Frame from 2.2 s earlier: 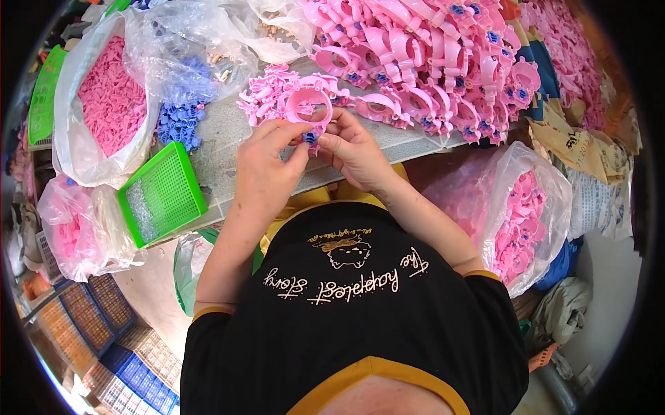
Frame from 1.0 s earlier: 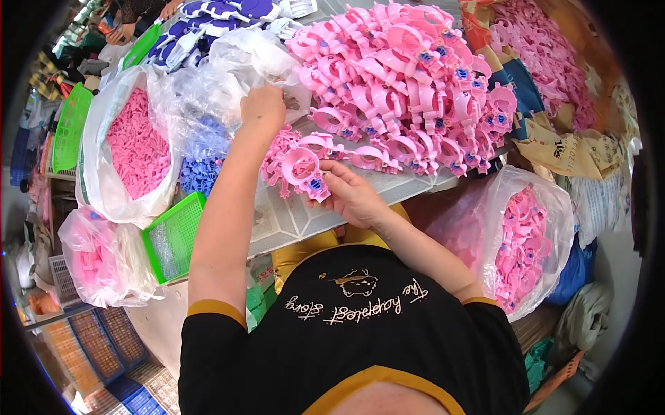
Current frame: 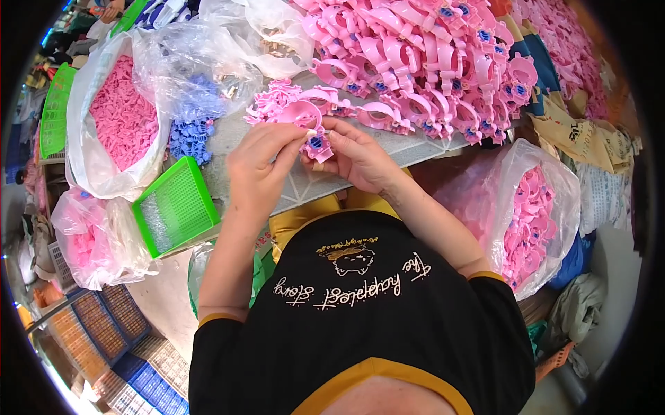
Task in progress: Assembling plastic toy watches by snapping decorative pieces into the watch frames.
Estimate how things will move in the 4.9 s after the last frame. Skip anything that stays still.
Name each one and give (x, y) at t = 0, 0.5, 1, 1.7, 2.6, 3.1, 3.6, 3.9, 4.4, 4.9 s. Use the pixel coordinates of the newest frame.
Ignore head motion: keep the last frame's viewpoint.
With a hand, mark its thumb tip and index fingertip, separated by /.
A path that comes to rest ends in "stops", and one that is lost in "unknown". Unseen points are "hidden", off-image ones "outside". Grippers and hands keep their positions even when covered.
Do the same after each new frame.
pink toy watch frame: (306, 123) (319, 140) (311, 133) (305, 125) (312, 125) (311, 124) (330, 137) (324, 146) (341, 133) (333, 174)
left hand: (300, 142)/(300, 131) (304, 142)/(308, 133) (303, 143)/(307, 131) (219, 85)/(215, 82) (301, 148)/(299, 134) (302, 147)/(301, 136) (281, 166)/(278, 151) (200, 159)/(202, 151) (244, 144)/(241, 135) (268, 132)/(262, 125)
right hand: (331, 130)/(311, 122) (335, 126)/(306, 132) (327, 136)/(308, 134) (325, 139)/(311, 124) (322, 147)/(309, 126) (323, 146)/(311, 128) (324, 154)/(319, 141) (318, 162)/(320, 150) (334, 156)/(339, 139) (347, 172)/(345, 156)

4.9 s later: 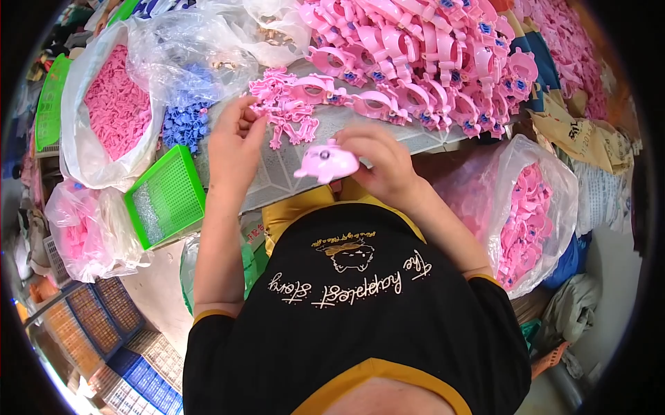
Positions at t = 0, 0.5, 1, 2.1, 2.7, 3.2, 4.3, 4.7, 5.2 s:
pink toy watch frame: (327, 163) (318, 198) (314, 198) (317, 141) (318, 164) (319, 162) outside outside hidden
small pink plastic piece: (255, 109) (310, 151) (315, 151) hidden hidden hidden hidden hidden hidden
small pink plastic piece: hidden hidden hidden (246, 112) (303, 147) (316, 144) hidden hidden hidden
left hand: (262, 120)/(256, 113) (302, 158)/(308, 143) (301, 161)/(307, 148) (250, 119)/(245, 107) (300, 152)/(301, 137) (302, 156)/(311, 138) (302, 160)/(302, 153) (307, 158)/(307, 151) (299, 172)/(297, 165)
right hand: (342, 161)/(341, 144) (336, 189)/(330, 178) (332, 191)/(325, 180) (340, 153)/(334, 131) (338, 170)/(317, 159) (336, 171)/(316, 157) outside outside (554, 59)/(559, 56)

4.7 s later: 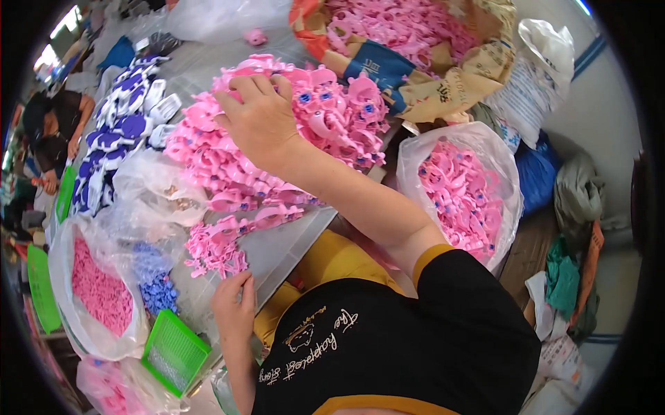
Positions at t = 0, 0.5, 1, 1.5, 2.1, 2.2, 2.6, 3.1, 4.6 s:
pink toy watch frame: hidden hidden (426, 14) (265, 238) (236, 259) (234, 257) (229, 251) (233, 252) (224, 254)
small blue decorative piece: hidden hidden hidden hidden (178, 284) (189, 281) (232, 275) (238, 268) (237, 266)
left hand: (250, 281)/(247, 276) (251, 294)/(248, 289) (226, 293)/(223, 288) (221, 274)/(214, 272) (179, 292)/(176, 282) (186, 289)/(183, 278) (230, 281)/(226, 272) (231, 266)/(216, 265) (231, 273)/(224, 268)
right hand: (225, 113)/(223, 97) (395, 47)/(398, 40) (419, 14)/(423, 13) (269, 237)/(253, 217) (246, 269)/(231, 251) (247, 269)/(230, 249) (244, 264)/(230, 247) (245, 270)/(228, 249) (245, 261)/(230, 249)

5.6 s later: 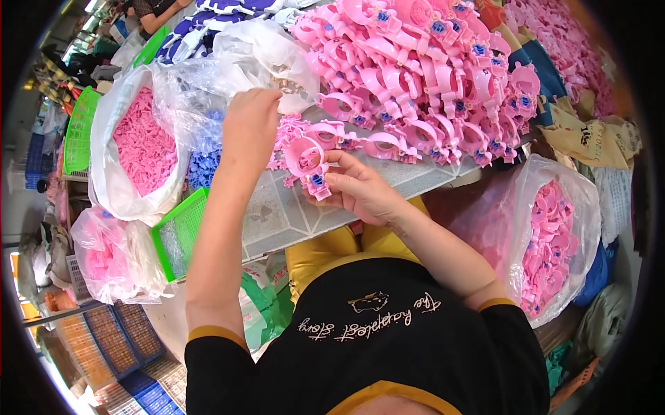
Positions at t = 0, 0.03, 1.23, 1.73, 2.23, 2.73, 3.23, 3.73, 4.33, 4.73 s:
pink toy watch frame: (306, 162) (308, 161) (320, 172) (323, 170) (328, 171) (344, 171) (351, 180) (330, 238) (328, 246) (325, 245)
small blue decorative piece: (317, 181) (318, 180) (321, 180) (324, 177) (337, 189) hidden hidden hidden hidden hidden
small pink plastic piece: hidden hidden hidden hidden hidden hidden hidden (297, 200) (325, 212) hidden
left hand: (280, 106)/(283, 103) (281, 98)/(285, 95) (308, 174)/(316, 164) (310, 173)/(315, 165) (204, 152)/(200, 141) (174, 150)/(171, 145) (171, 148)/(169, 142) (289, 204)/(291, 186) (314, 217)/(320, 202) (313, 215)/(318, 199)
right hand: (329, 175)/(317, 159) (329, 174)/(317, 158) (336, 164)/(315, 161) (334, 162)/(313, 163) (334, 182)/(322, 166) (338, 191)/(340, 176) (345, 202)/(344, 182) (344, 230)/(337, 219) (336, 243)/(334, 233) (335, 232)/(329, 226)

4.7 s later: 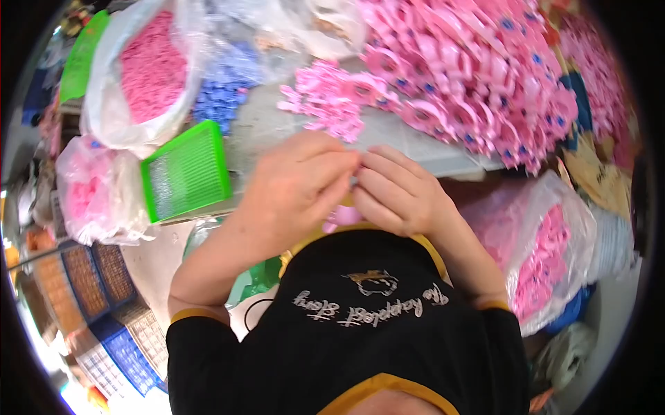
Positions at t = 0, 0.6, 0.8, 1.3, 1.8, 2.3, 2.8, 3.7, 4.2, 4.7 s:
pink toy watch frame: (343, 207) (369, 149) (344, 160) (338, 180) (340, 182) (341, 132) outside outside outside hidden
small blue decorative piece: hidden (382, 165) hidden hidden hidden hidden hidden (511, 16) (511, 16) hidden
small pink plastic piece: hidden hidden hidden (338, 161) (353, 162) hidden hidden hidden hidden hidden
left hand: (345, 170)/(356, 154) (167, 83)/(168, 82) (161, 78)/(159, 81) (335, 166)/(342, 152) (341, 173)/(349, 159) (333, 158)/(329, 113) (335, 172)/(334, 165) (327, 175)/(325, 169) (346, 185)/(346, 180) (318, 165)/(319, 158)
right hand: (360, 195)/(359, 186) (382, 176)/(384, 135) (388, 168)/(380, 146) (374, 194)/(358, 174) (369, 197)/(356, 175) (386, 154)/(379, 132) outside unknown

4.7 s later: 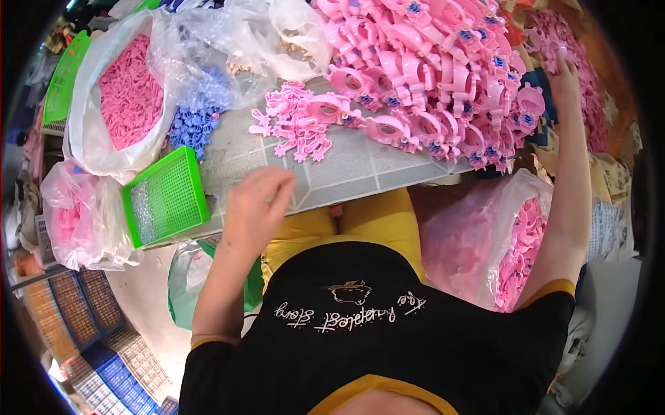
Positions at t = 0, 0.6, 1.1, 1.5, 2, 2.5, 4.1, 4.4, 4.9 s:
pink toy watch frame: (558, 57) (349, 151) (295, 136) (298, 134) (305, 129) (297, 138) (315, 137) (318, 135) (322, 129)
small blue decorative piece: hidden hidden hidden (282, 149) (305, 149) (301, 159) (322, 160) (322, 157) (326, 152)
left hand: (284, 185)/(284, 179) (255, 148)/(250, 141) (214, 126)/(211, 118) (275, 157)/(278, 146) (293, 160)/(300, 147) (291, 157)/(278, 126) (232, 69)/(236, 67) (232, 74)/(232, 73) (309, 153)/(307, 143)
right hand: (551, 56)/(553, 42) (358, 139)/(335, 121) (303, 149)/(294, 119) (313, 145)/(303, 117) (310, 154)/(308, 117) (305, 161)/(302, 129) (333, 158)/(327, 135) (333, 154)/(326, 133) (336, 152)/(330, 128)

